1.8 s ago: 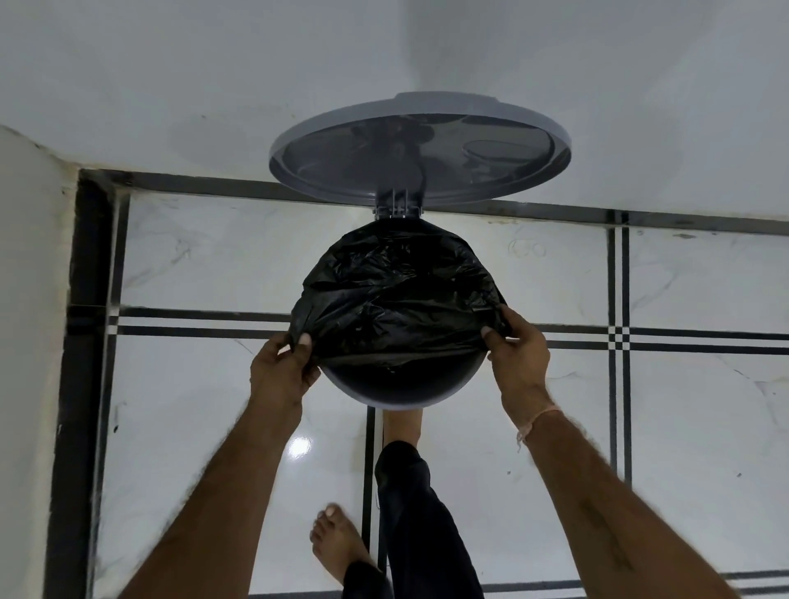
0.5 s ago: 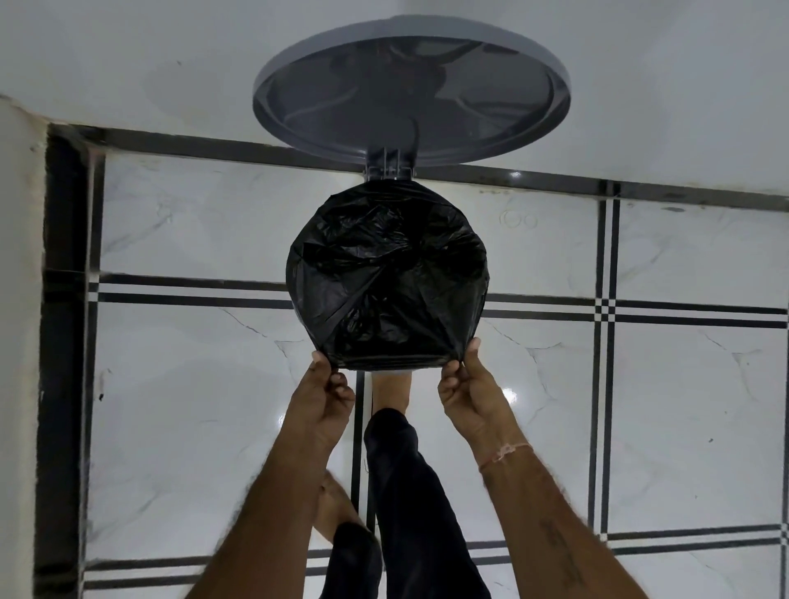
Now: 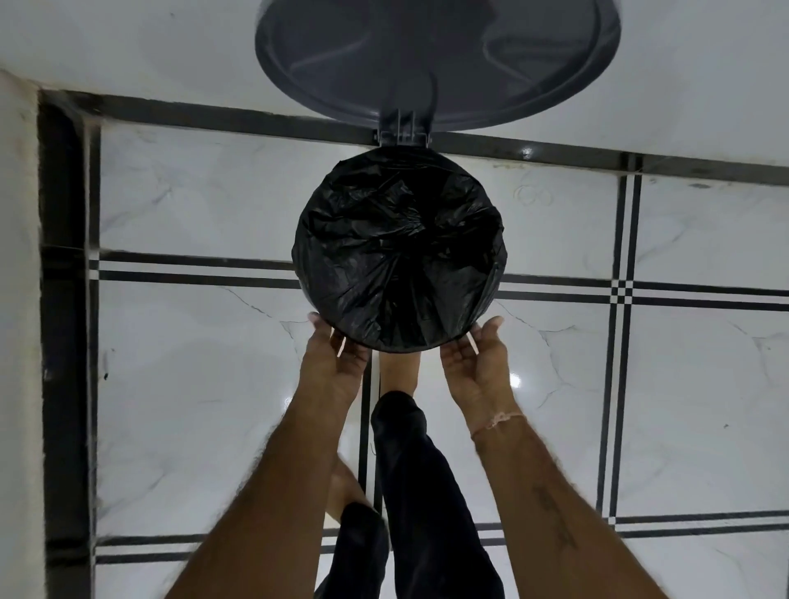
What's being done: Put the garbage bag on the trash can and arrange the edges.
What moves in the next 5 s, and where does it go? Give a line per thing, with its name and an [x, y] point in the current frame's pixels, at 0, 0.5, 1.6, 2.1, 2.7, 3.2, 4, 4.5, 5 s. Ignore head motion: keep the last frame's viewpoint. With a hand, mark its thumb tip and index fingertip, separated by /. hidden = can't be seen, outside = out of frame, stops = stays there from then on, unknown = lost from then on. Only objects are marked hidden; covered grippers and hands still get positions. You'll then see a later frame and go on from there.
left hand: [330, 304]/[347, 309] [305, 286]/[327, 289] [302, 211]/[310, 226] [329, 160]/[331, 194] [368, 139]/[363, 159] [333, 164]/[338, 188] [309, 202]/[309, 176] [308, 201]/[311, 180] [309, 243]/[279, 249]
right hand: [488, 312]/[457, 315] [495, 282]/[480, 285] [490, 212]/[486, 233] [468, 166]/[467, 192] [442, 142]/[442, 165] [466, 169]/[455, 192] [370, 206]/[357, 226] [396, 199]/[372, 215] [397, 290]/[399, 279]

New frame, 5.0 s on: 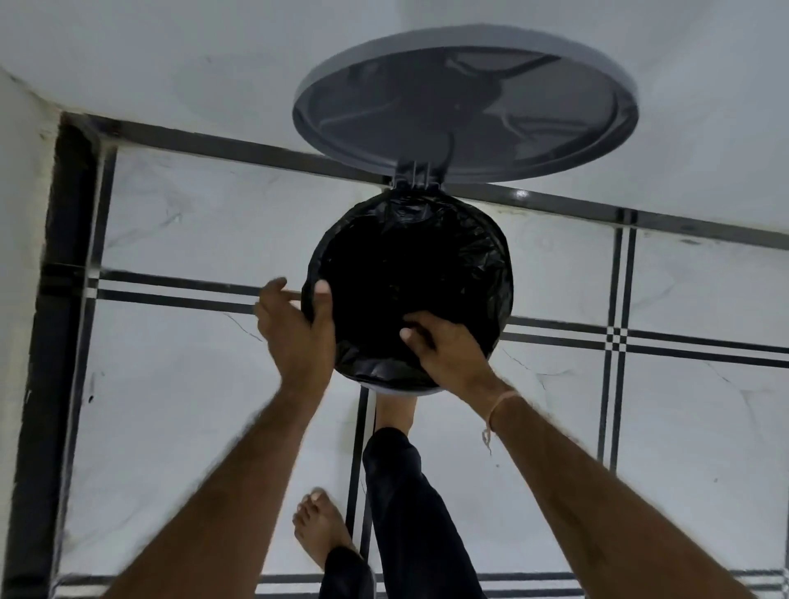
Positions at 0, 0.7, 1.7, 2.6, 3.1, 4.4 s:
left hand: [322, 284]/[290, 286] [343, 366]/[342, 372] [322, 347]/[348, 352] [336, 349]/[341, 341] [315, 345]/[331, 342] [313, 311]/[332, 315]
right hand: [405, 333]/[406, 321] [451, 376]/[451, 391] [502, 368]/[464, 371] [502, 326]/[488, 329] [501, 336]/[490, 336] [505, 307]/[493, 316]

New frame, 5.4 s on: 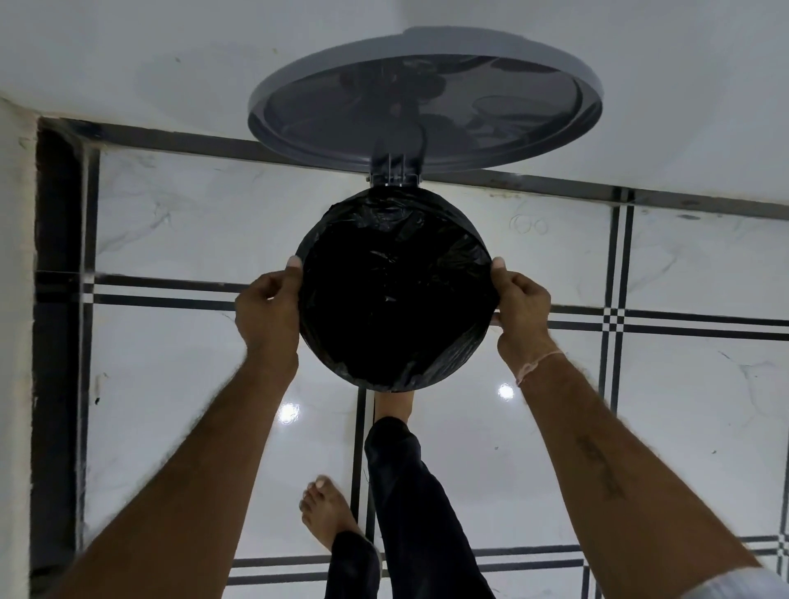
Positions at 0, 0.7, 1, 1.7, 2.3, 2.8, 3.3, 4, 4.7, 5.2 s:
left hand: [294, 263]/[305, 282] [323, 211]/[331, 229] [341, 196]/[348, 210] [336, 191]/[337, 213] [329, 200]/[337, 219] [306, 230]/[324, 227] [304, 232]/[305, 253] [298, 246]/[312, 256] [299, 260]/[309, 269] [300, 280]/[322, 281]
right hand: [495, 262]/[483, 286] [468, 222]/[458, 214] [458, 213]/[439, 209] [446, 207]/[445, 231] [446, 204]/[445, 226] [442, 195]/[458, 233] [469, 203]/[469, 240] [431, 321]/[431, 316] [495, 253]/[480, 277] [493, 263]/[470, 275]

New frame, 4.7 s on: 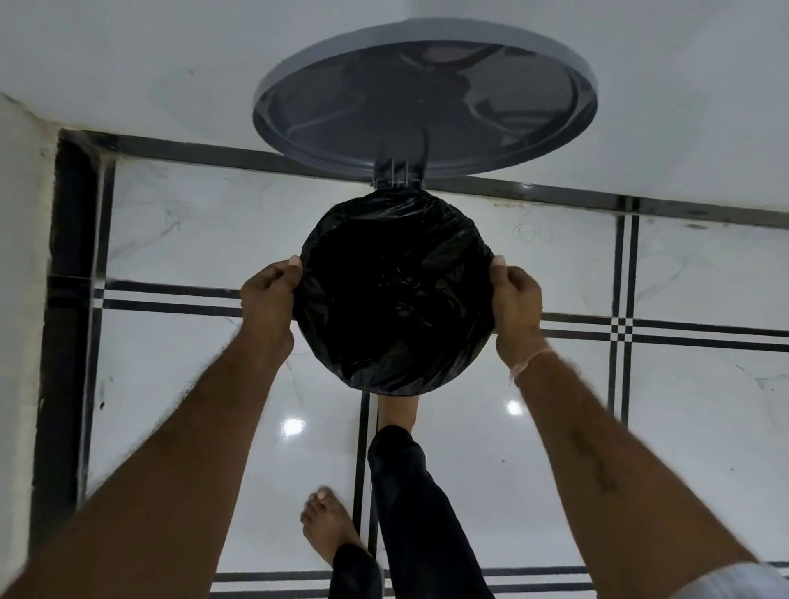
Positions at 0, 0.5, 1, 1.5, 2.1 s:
grey trash can lid: [425, 99] [425, 99] [425, 99] [432, 114] [402, 298]
left hand: [303, 262]/[312, 270] [303, 282]/[325, 283] [265, 255]/[293, 274] [309, 57]/[305, 95] [358, 363]/[310, 306]
right hand: [498, 256]/[483, 280] [495, 266]/[473, 279] [546, 222]/[529, 238] [562, 73]/[531, 124] [448, 333]/[481, 294]

